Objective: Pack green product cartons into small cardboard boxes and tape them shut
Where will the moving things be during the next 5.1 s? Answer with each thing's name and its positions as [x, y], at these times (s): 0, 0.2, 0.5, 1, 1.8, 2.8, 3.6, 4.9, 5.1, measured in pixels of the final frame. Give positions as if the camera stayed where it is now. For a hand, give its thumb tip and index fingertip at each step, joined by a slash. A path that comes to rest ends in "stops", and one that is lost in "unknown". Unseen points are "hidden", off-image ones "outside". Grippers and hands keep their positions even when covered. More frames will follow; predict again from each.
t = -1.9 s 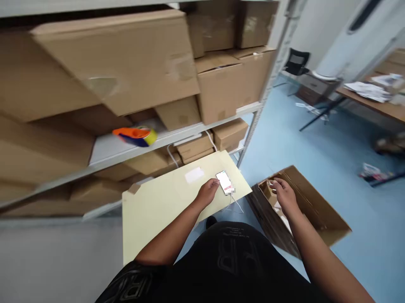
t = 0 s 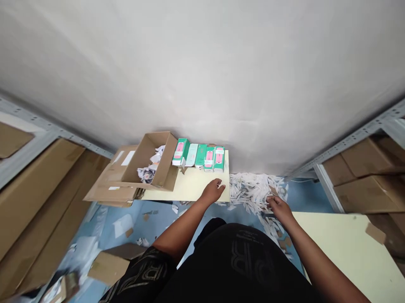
green product carton: [180, 152] [180, 152] [180, 152] [179, 147] [240, 173] hidden outside outside outside
pale green bottle: hidden hidden hidden hidden hidden hidden hidden [373, 267] [380, 277]
left hand: [223, 186]/[221, 183] [203, 175]/[199, 169] [185, 161]/[176, 153] [180, 158]/[176, 150] [235, 176]/[239, 178] [385, 275]/[373, 271] outside [360, 275]/[366, 274] [364, 286]/[371, 276]

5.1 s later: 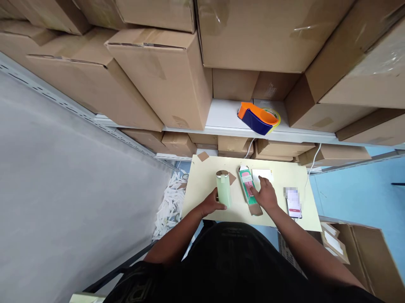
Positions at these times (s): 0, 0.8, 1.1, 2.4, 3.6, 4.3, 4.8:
green product carton: [248, 187] [266, 218] [266, 218] [266, 218] [266, 218] [283, 186] [326, 185]
pale green bottle: [223, 189] [238, 187] [240, 189] [237, 188] [236, 191] [299, 198] [299, 201]
left hand: [226, 209]/[224, 190] [238, 209]/[235, 188] [231, 202]/[233, 190] [234, 200]/[235, 188] [236, 201]/[234, 186] [258, 183]/[242, 172] [251, 185]/[244, 172]
right hand: [249, 187]/[255, 177] [236, 194]/[238, 182] [243, 182]/[244, 171] [238, 181]/[238, 171] [235, 196]/[240, 191] [299, 197]/[309, 194] [300, 202]/[305, 197]

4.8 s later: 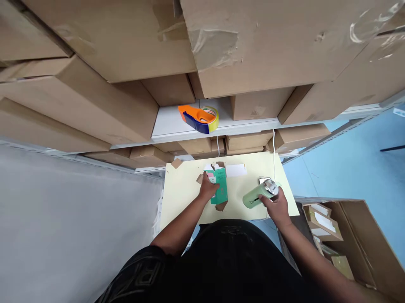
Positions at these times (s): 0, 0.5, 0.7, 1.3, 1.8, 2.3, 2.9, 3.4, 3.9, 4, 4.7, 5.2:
green product carton: [218, 185] [172, 199] [148, 207] [160, 197] [171, 198] [181, 200] [183, 212] [190, 200] [200, 186] [200, 186] [203, 183] [206, 189]
pale green bottle: [260, 194] [239, 189] [232, 193] [228, 197] [226, 199] [224, 197] [216, 202] [211, 194] [215, 185] [214, 186] [214, 187] hidden
right hand: [259, 195]/[267, 188] [238, 189]/[245, 177] [232, 194]/[241, 182] [226, 202]/[241, 193] [225, 206]/[238, 193] [220, 205]/[232, 188] [218, 205]/[215, 190] [215, 202]/[214, 183] [217, 195]/[219, 178] [218, 196]/[219, 178] [226, 177]/[225, 173] [220, 190]/[218, 178]

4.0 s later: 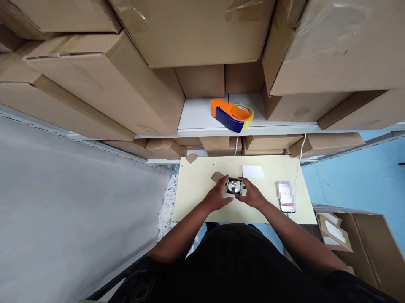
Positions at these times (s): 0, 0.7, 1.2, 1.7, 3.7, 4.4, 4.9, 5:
green product carton: [234, 187] [236, 184] [238, 189] [238, 188] [190, 168] stops
orange and blue tape dispenser: [232, 115] [232, 115] [232, 115] [232, 115] [232, 115] [229, 119] [239, 200] [241, 198]
left hand: [233, 199]/[230, 177] [237, 198]/[230, 175] [238, 200]/[238, 187] [236, 196]/[238, 189] [183, 198]/[184, 196] [189, 221]/[192, 217] stops
right hand: [237, 196]/[238, 177] [249, 178]/[246, 174] [243, 191]/[240, 178] [241, 195]/[239, 180] [214, 191]/[216, 183] [231, 129]/[235, 122] [244, 210]/[243, 204] [246, 208]/[244, 202]

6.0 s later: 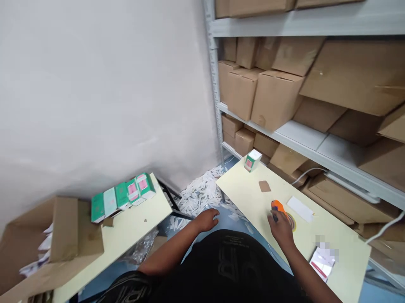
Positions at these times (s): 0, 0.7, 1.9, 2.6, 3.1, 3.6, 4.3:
small brown cardboard box: hidden outside outside outside outside outside [141, 240]
left hand: [217, 222]/[219, 217] [152, 247]/[158, 238] outside outside outside outside [115, 250]/[123, 238]
right hand: [270, 216]/[269, 213] [204, 215]/[210, 213] [120, 226]/[132, 220] [104, 246]/[119, 238] [94, 249]/[108, 240] [12, 256]/[30, 225] [190, 232]/[201, 212]

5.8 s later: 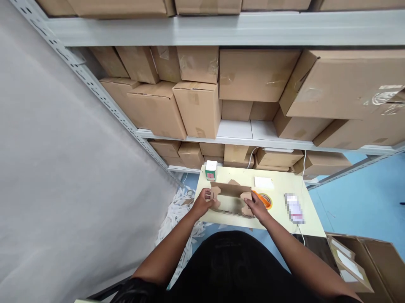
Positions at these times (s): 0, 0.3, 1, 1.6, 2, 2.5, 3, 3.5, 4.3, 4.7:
orange and blue tape dispenser: [263, 201] [263, 201] [263, 201] [260, 201] [265, 195] [237, 189] [236, 188] [235, 187] [234, 187] [231, 189]
small brown cardboard box: [231, 200] [237, 198] [231, 194] [235, 192] [236, 191] [232, 195] [229, 195] [229, 195] [229, 196] [230, 198]
left hand: [216, 200]/[211, 191] [220, 200]/[217, 181] [217, 194]/[218, 191] [220, 195]/[226, 190] [224, 189]/[227, 190] [222, 183]/[226, 187] [222, 180]/[223, 185] [220, 178]/[224, 182] [217, 180]/[220, 185] [214, 187]/[214, 188]

